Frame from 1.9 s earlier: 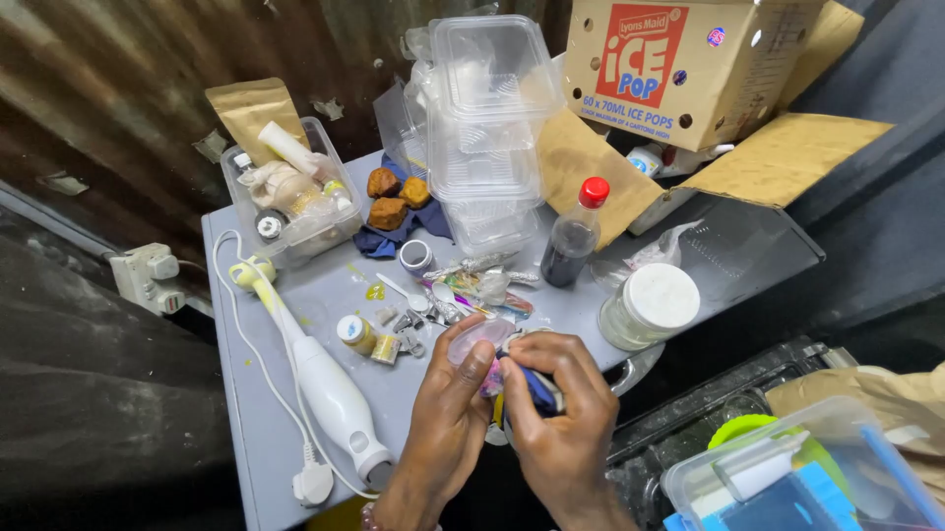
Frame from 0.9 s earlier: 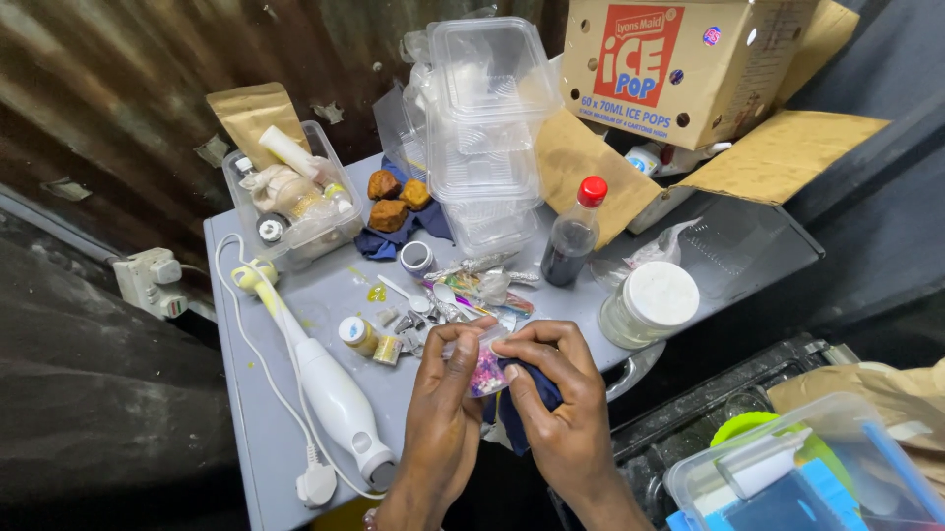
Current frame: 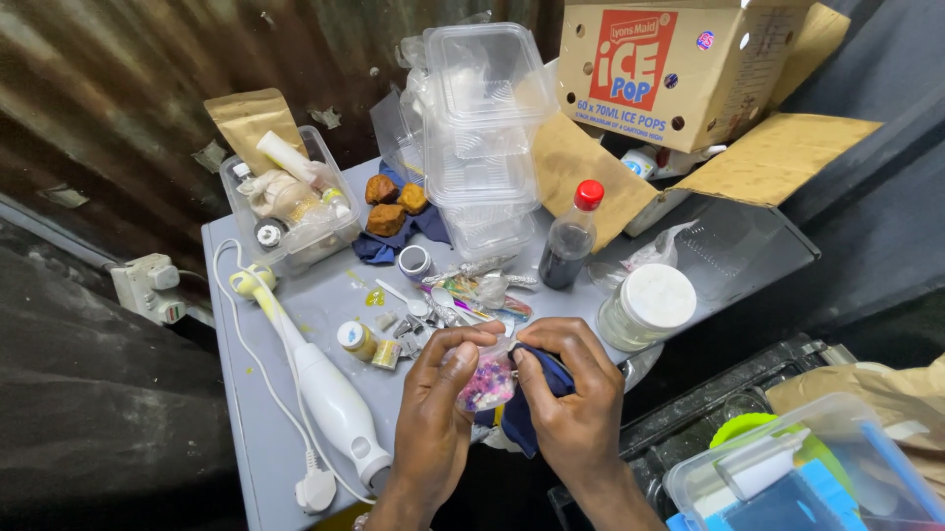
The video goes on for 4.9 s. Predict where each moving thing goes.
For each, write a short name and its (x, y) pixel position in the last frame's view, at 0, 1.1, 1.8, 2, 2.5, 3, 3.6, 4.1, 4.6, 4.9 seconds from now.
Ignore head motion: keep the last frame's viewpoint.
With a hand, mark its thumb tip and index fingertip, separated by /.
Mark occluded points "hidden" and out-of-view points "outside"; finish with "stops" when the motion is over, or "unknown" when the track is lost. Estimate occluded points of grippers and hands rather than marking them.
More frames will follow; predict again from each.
small clear tub of colourful sprinkles: (486, 376) (483, 365) (490, 356) (484, 367) (486, 361) (493, 371) (470, 360) (478, 377) (485, 368) (483, 361)
navy cloth with yellow and grey trim: (532, 395) (519, 411) (536, 400) (529, 414) (533, 414) (532, 415) (532, 408) (527, 410) stops
left hand: (472, 350)/(490, 344) (475, 378)/(484, 319) (498, 371)/(496, 311) (495, 382)/(495, 339) (505, 376)/(501, 341) (479, 379)/(502, 339) (489, 374)/(481, 312) (473, 391)/(479, 313) (462, 367)/(486, 313) (476, 362)/(490, 307)
right hand: (522, 347)/(521, 343) (524, 365)/(517, 359) (520, 360)/(515, 349) (519, 358)/(516, 348) (523, 360)/(532, 351) (524, 353)/(532, 348) (503, 372)/(510, 379) (511, 361)/(519, 355) (514, 349)/(520, 350) (515, 360)/(521, 361)

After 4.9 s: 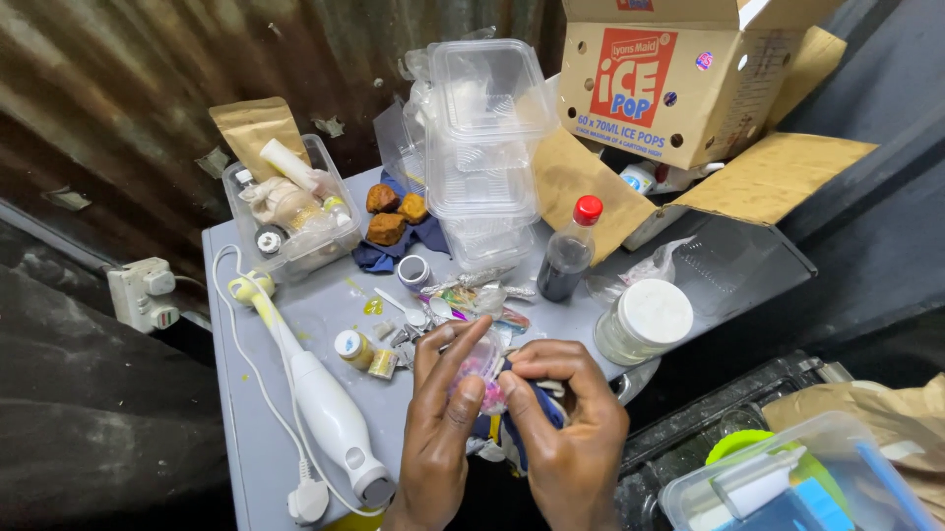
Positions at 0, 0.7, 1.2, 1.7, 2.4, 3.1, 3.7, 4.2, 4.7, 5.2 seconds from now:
small clear tub of colourful sprinkles: (478, 375) (464, 383) (448, 367) (450, 377) (457, 372) (476, 396) (484, 413) (502, 414) (478, 382) (495, 395)
navy cloth with yellow and grey trim: (520, 419) (519, 418) (520, 411) (510, 425) (506, 434) (516, 434) (519, 435) (545, 453) (526, 454) (530, 449)
left hand: (471, 376)/(486, 320) (470, 387)/(471, 324) (448, 373)/(435, 310) (457, 379)/(447, 315) (491, 392)/(441, 307) (504, 419)/(479, 323) (508, 428)/(490, 328) (544, 446)/(491, 328) (513, 399)/(468, 319) (483, 420)/(480, 331)
right hand: (510, 373)/(516, 375) (499, 381)/(505, 381) (539, 362)/(535, 332) (479, 388)/(472, 375) (507, 378)/(493, 367) (482, 397)/(467, 392) (490, 422)/(472, 412) (522, 366)/(495, 369) (527, 383)/(526, 364) (543, 378)/(546, 359)

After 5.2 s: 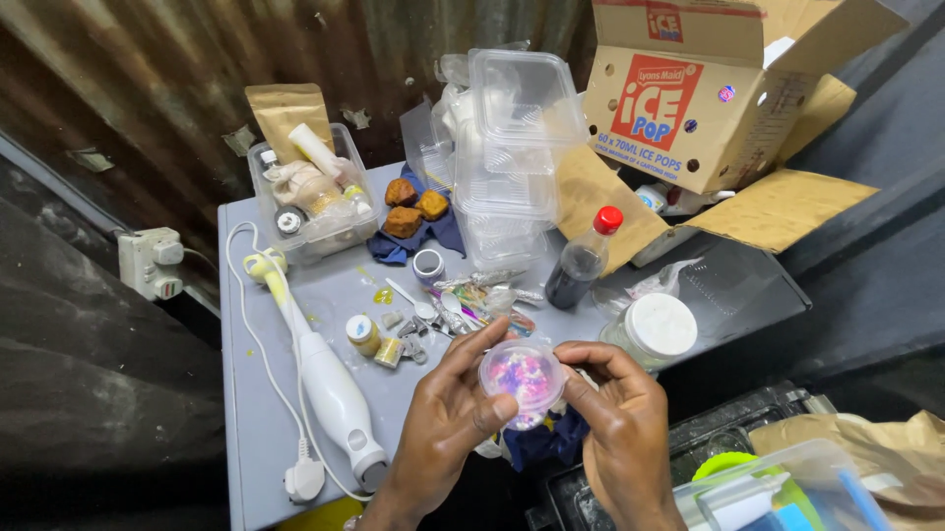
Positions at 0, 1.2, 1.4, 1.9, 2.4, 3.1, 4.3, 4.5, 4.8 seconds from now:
small clear tub of colourful sprinkles: (521, 381) (507, 362) (505, 358) (505, 349) (510, 343) (496, 340) (483, 354) (496, 359) (496, 359)
navy cloth with yellow and grey trim: (543, 440) (539, 431) (535, 430) (528, 426) (535, 419) (522, 429) (528, 433) (534, 427) (525, 431)
left hand: (512, 400)/(508, 320) (524, 389)/(509, 307) (521, 377)/(503, 311) (508, 365)/(495, 309) (517, 380)/(490, 315) (510, 375)/(470, 305) (500, 380)/(464, 315) (513, 394)/(473, 325) (514, 379)/(486, 310)
right hand: (561, 373)/(564, 356) (547, 371)/(542, 351) (542, 375)/(540, 360) (537, 367)/(539, 351) (546, 360)/(547, 342) (529, 376)/(530, 363) (525, 374)/(524, 360) (537, 363)/(536, 350) (534, 367)/(532, 351)

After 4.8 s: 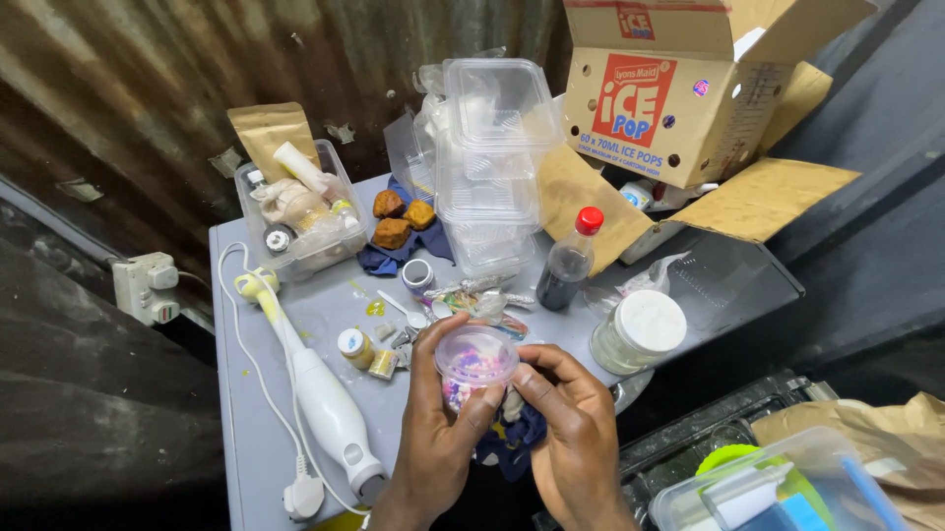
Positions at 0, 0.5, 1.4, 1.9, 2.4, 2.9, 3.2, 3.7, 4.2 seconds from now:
small clear tub of colourful sprinkles: (475, 366) (469, 368) (473, 366) (485, 361) (469, 363) (487, 353) (479, 356) (461, 359) (471, 384)
navy cloth with yellow and grey trim: (512, 435) (509, 436) (513, 434) (518, 430) (511, 431) (520, 427) (511, 426) (528, 410) (524, 404)
left hand: (493, 385)/(465, 317) (484, 392)/(450, 332) (486, 384)/(465, 334) (479, 385)/(476, 324) (487, 381)/(456, 320) (490, 388)/(470, 316) (485, 381)/(457, 305) (489, 392)/(449, 307) (512, 420)/(490, 330)
right hand: (518, 371)/(516, 355) (515, 368)/(512, 357) (512, 369)/(511, 358) (518, 368)/(522, 355) (509, 367)/(510, 357) (521, 361)/(523, 352) (520, 369)/(520, 361) (564, 358)/(560, 341) (482, 378)/(481, 373)

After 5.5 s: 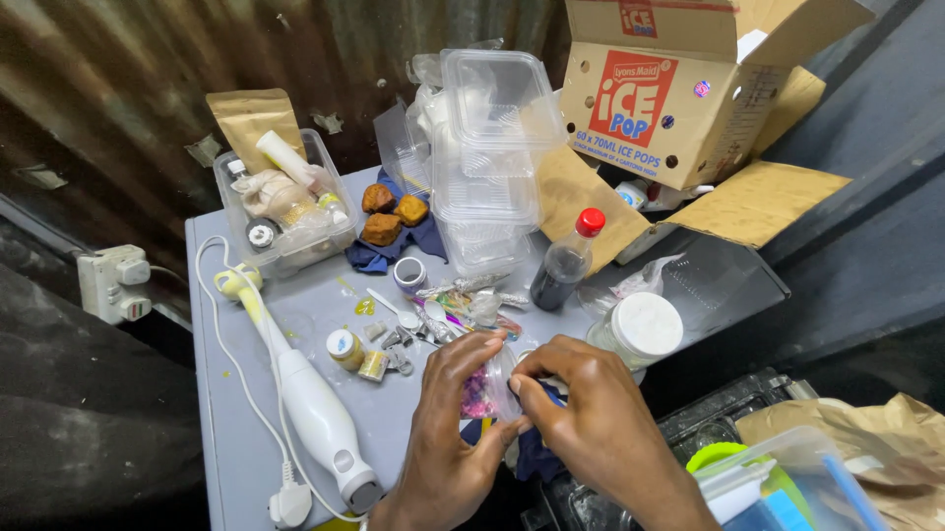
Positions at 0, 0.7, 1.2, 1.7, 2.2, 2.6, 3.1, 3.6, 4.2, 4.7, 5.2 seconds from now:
small clear tub of colourful sprinkles: (490, 388) (497, 397) (490, 394) (487, 402) (487, 434) (486, 401) (507, 389) (555, 388) (607, 386) (716, 470) outside
navy cloth with yellow and grey trim: (534, 445) (556, 431) (552, 412) (549, 400) (528, 478) (519, 460) (546, 422) (548, 423) (653, 485) outside outside
left hand: (525, 412)/(498, 344) (512, 438)/(500, 340) (520, 435)/(498, 340) (518, 438)/(503, 350) (469, 417)/(519, 381) (500, 425)/(499, 349) (514, 422)/(510, 340) (559, 437)/(573, 378) (622, 415)/(604, 338) (736, 521)/(746, 435) outside/(785, 511)
right hand: (519, 381)/(514, 384) (553, 369)/(515, 353) (530, 379)/(512, 360) (515, 367)/(520, 373) (490, 410)/(498, 416) (524, 383)/(524, 387) (591, 355)/(587, 355) (553, 417)/(534, 382) (735, 414)/(708, 443) (727, 484)/(692, 467) outside

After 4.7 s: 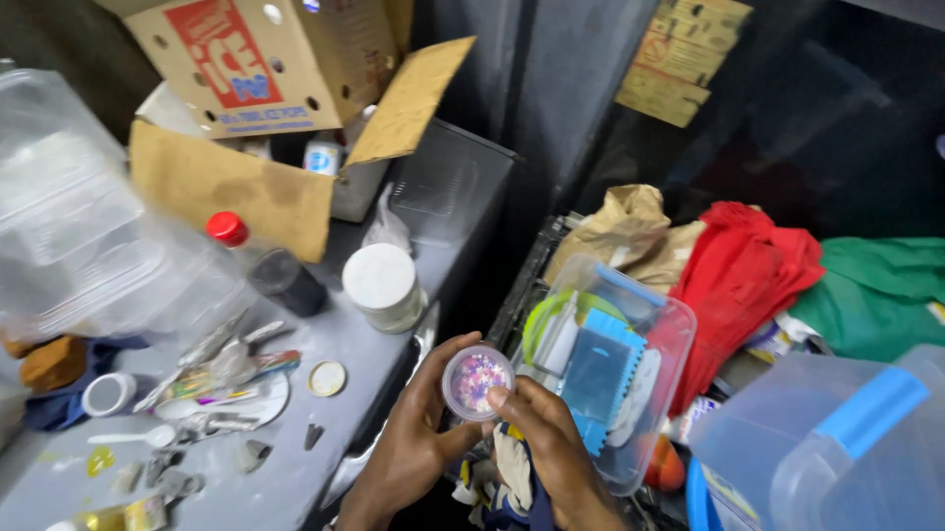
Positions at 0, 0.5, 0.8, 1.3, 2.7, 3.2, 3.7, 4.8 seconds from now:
small clear tub of colourful sprinkles: (477, 382) (605, 374) (619, 340) (603, 347) stops
navy cloth with yellow and grey trim: (509, 479) (609, 459) (586, 439) (457, 436) (434, 437) (342, 438) (368, 473) (360, 478)
small white round lid: (328, 379) (328, 379) (328, 379) (328, 379) (335, 378) (338, 434) (314, 433) (263, 462)
left hand: (498, 421)/(481, 336) (574, 399)/(565, 355) (549, 408)/(546, 365) (470, 481)/(466, 460) (337, 394)/(319, 370) (342, 457)/(318, 415) (309, 469)/(280, 410) (229, 512)/(235, 426)
right hand: (492, 386)/(473, 385) (617, 386)/(603, 391) (602, 366)/(595, 354) (467, 358)/(454, 344) (440, 393)/(434, 363) (342, 395)/(327, 382) (362, 407)/(365, 412) (330, 441)/(331, 409)

